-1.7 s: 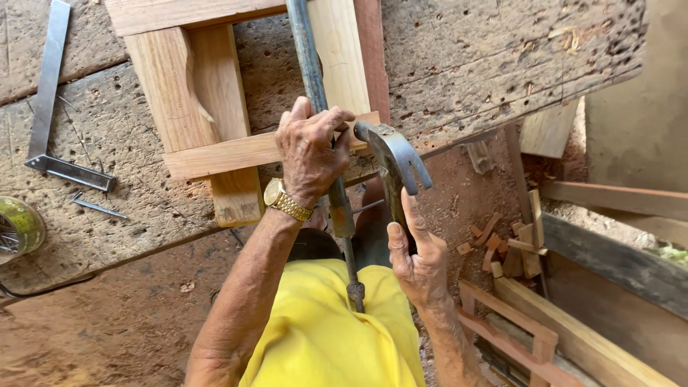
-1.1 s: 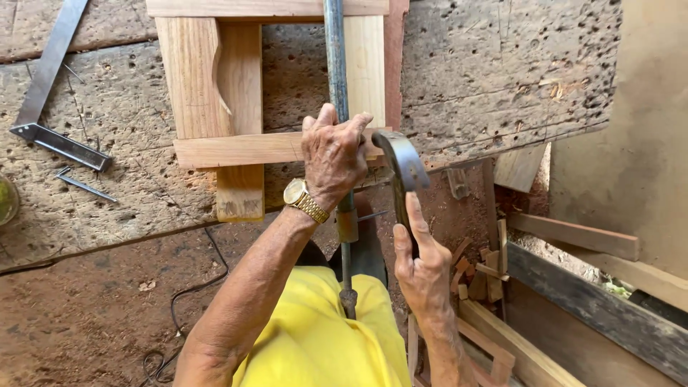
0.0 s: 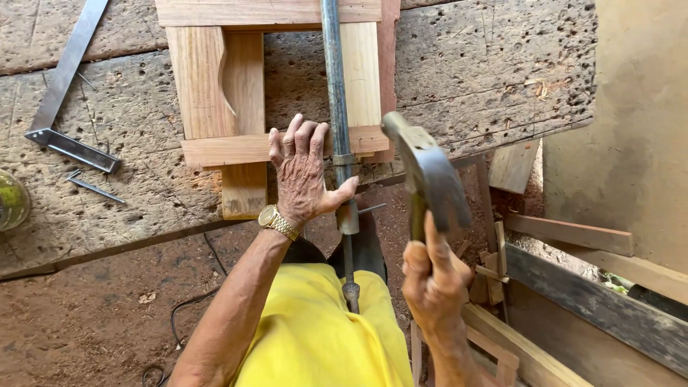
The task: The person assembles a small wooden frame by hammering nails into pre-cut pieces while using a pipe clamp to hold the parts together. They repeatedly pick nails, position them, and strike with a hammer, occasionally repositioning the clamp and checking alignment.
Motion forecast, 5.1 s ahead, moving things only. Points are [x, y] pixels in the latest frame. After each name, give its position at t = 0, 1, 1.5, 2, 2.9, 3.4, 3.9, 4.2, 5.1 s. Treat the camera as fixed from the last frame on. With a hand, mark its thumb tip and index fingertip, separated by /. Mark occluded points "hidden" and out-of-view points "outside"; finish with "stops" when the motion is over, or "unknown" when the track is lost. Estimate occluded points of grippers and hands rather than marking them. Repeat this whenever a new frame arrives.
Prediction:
claw hammer: [421, 204] [384, 185] [387, 190] [396, 199] [403, 194] [408, 219] [381, 185] [429, 221] [466, 123]
left hand: [355, 182]/[326, 125] [353, 187]/[324, 129] [358, 185]/[326, 128] [352, 189]/[324, 132] [354, 186]/[324, 129] [353, 182]/[323, 127] [351, 182]/[320, 122] [331, 151]/[317, 121] [322, 116]/[304, 116]
right hand: [406, 241]/[422, 211] [389, 223]/[391, 192] [393, 219]/[393, 186] [395, 236]/[407, 204] [400, 231]/[408, 201] [403, 242]/[415, 213] [386, 212]/[387, 182] [430, 227]/[435, 197] [441, 171]/[463, 143]

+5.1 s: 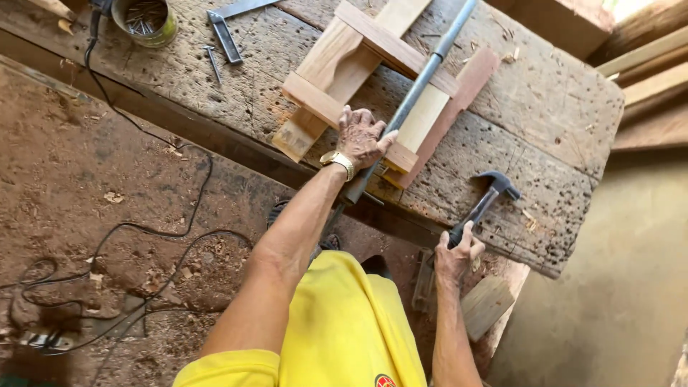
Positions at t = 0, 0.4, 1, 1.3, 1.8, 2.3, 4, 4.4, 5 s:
claw hammer: [480, 207] [478, 204] [478, 203] [482, 199] [473, 223] stops
long metal pipe clamp: [403, 113] [403, 113] [403, 113] [403, 113] [403, 113] [407, 69] hidden [380, 138] [387, 123]
left hand: [398, 133]/[381, 132] [395, 131]/[380, 129] [395, 126]/[380, 130] [396, 124]/[381, 127] [397, 126]/[385, 125] [379, 171]/[366, 149] unknown
right hand: [444, 234]/[471, 221] [442, 229]/[467, 218] [442, 226]/[468, 215] [445, 225]/[473, 212] [410, 231]/[420, 223] [298, 255]/[302, 248] unknown

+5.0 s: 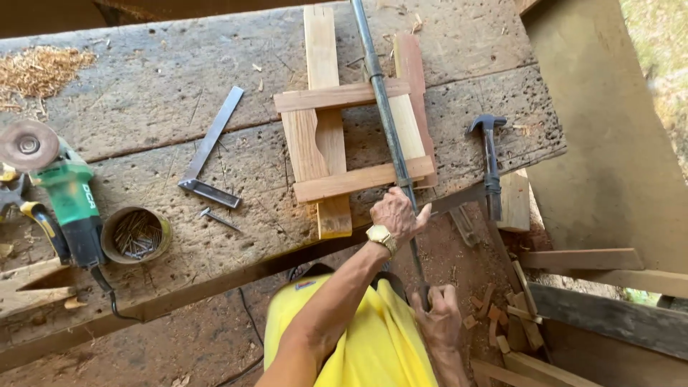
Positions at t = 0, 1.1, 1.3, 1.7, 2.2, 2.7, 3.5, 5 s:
long metal pipe clamp: [390, 134] [452, 84] [482, 69] [502, 69] [484, 74] [470, 76] stops
metal try square: [206, 153] [206, 153] [206, 153] [206, 153] [230, 151] [220, 147] [293, 139] [290, 153]
left hand: [428, 202]/[396, 203] [372, 185]/[371, 156] [367, 182]/[369, 151] [377, 182]/[373, 156] [237, 183]/[220, 194] [221, 177]/[199, 181] [300, 199]/[294, 196] [309, 200]/[298, 179]
right hand: [414, 297]/[427, 303] [454, 100]/[459, 94] [483, 90]/[489, 82] [503, 89]/[512, 81] [491, 98]/[513, 83] [354, 167]/[360, 152] [330, 207]/[315, 191] [348, 209]/[333, 194]

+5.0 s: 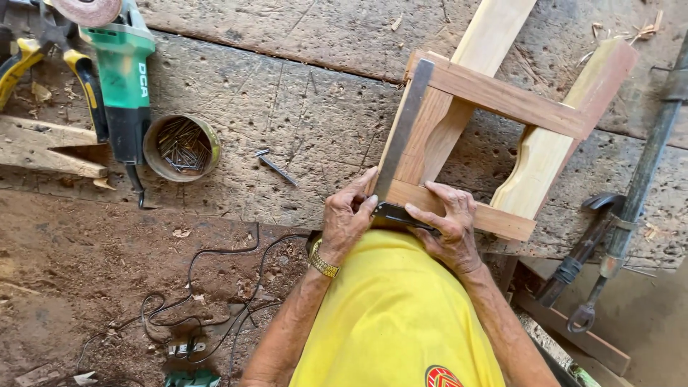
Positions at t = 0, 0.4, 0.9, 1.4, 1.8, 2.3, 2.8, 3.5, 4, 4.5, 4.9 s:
small wooden frame: [476, 153] [476, 153] [476, 153] [476, 153] [456, 143] [502, 97] [627, 244] [624, 181] [453, 133] [471, 138] [465, 132]
metal try square: [394, 153] [395, 150] [397, 147] [304, 112] [218, 53] stops
left hand: [374, 195]/[376, 166] [370, 197]/[376, 168] [374, 198]/[369, 163] [284, 152]/[272, 137] [340, 172]/[324, 171] [475, 200]/[445, 176] [596, 232]/[624, 174] [583, 143]/[595, 107] [492, 100]/[512, 64] [516, 119]/[559, 49] [494, 261]/[479, 249]
right hand: [409, 225]/[405, 206] [407, 223]/[404, 205] [405, 222]/[403, 205] [486, 128]/[522, 88] [499, 102]/[505, 69] [577, 85]/[622, 41] outside outside [439, 206]/[428, 199] [532, 251]/[531, 243] [621, 202]/[640, 208]

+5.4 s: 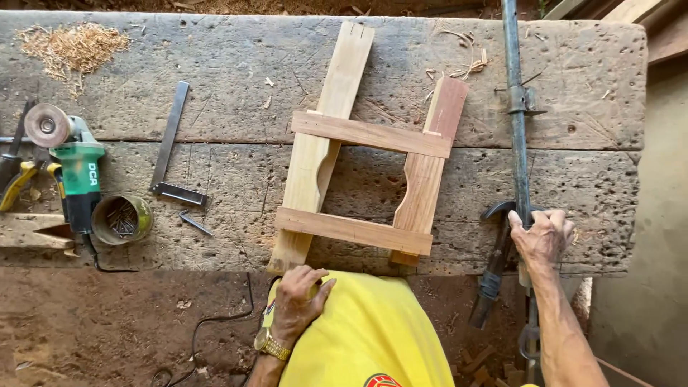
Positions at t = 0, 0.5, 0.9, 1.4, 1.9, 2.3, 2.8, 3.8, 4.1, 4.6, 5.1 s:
long metal pipe clamp: [520, 156] [498, 182] [452, 191] [394, 183] [376, 187] [383, 178] [377, 189] [372, 192] [377, 193] [370, 184] [374, 186]
left hand: [333, 282]/[326, 275] [361, 292]/[355, 282] [433, 252]/[438, 238] [414, 210]/[415, 228] [399, 212]/[394, 218] [405, 212]/[395, 220] [392, 242]/[374, 238] [377, 222]/[362, 215] [376, 224]/[367, 220] [374, 220]/[367, 217] [376, 209]/[367, 222]
right hand: [514, 214]/[531, 220] [489, 255]/[497, 258] [446, 258]/[455, 257] [390, 283]/[428, 259] [366, 285]/[384, 265] [369, 276]/[385, 262] [362, 286]/[380, 270] outside/[328, 383] outside [324, 385]/outside outside

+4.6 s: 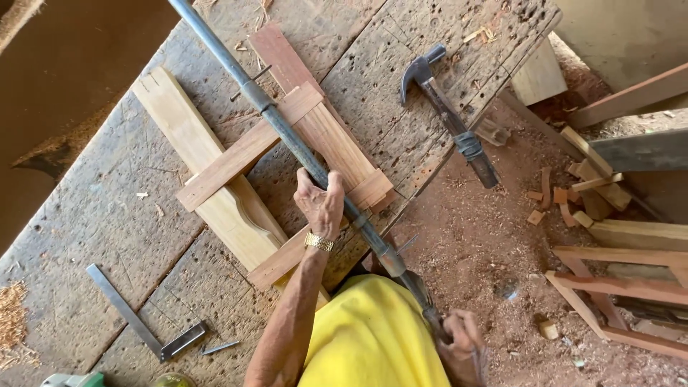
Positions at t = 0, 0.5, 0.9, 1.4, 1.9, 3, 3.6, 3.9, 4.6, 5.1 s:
long metal pipe clamp: [297, 148] [298, 145] [294, 144] [295, 147] [297, 145] [303, 148] [293, 145] [293, 141] [291, 135] [295, 139]
left hand: [329, 171]/[322, 175] [320, 161]/[328, 178] [313, 161]/[324, 177] [309, 160]/[321, 174] [315, 157]/[325, 173] [342, 172]/[330, 170] [331, 172]/[316, 173] [332, 176]/[312, 171] [327, 170]/[313, 170] [328, 173]/[312, 169]
right hand: [435, 322]/[446, 326] [446, 331]/[448, 318] [443, 317]/[437, 312] [448, 310]/[437, 310] [450, 311]/[443, 305] [449, 314]/[434, 322] [429, 298]/[433, 299] [421, 316]/[429, 291] [424, 297]/[437, 295] [431, 305]/[427, 299]

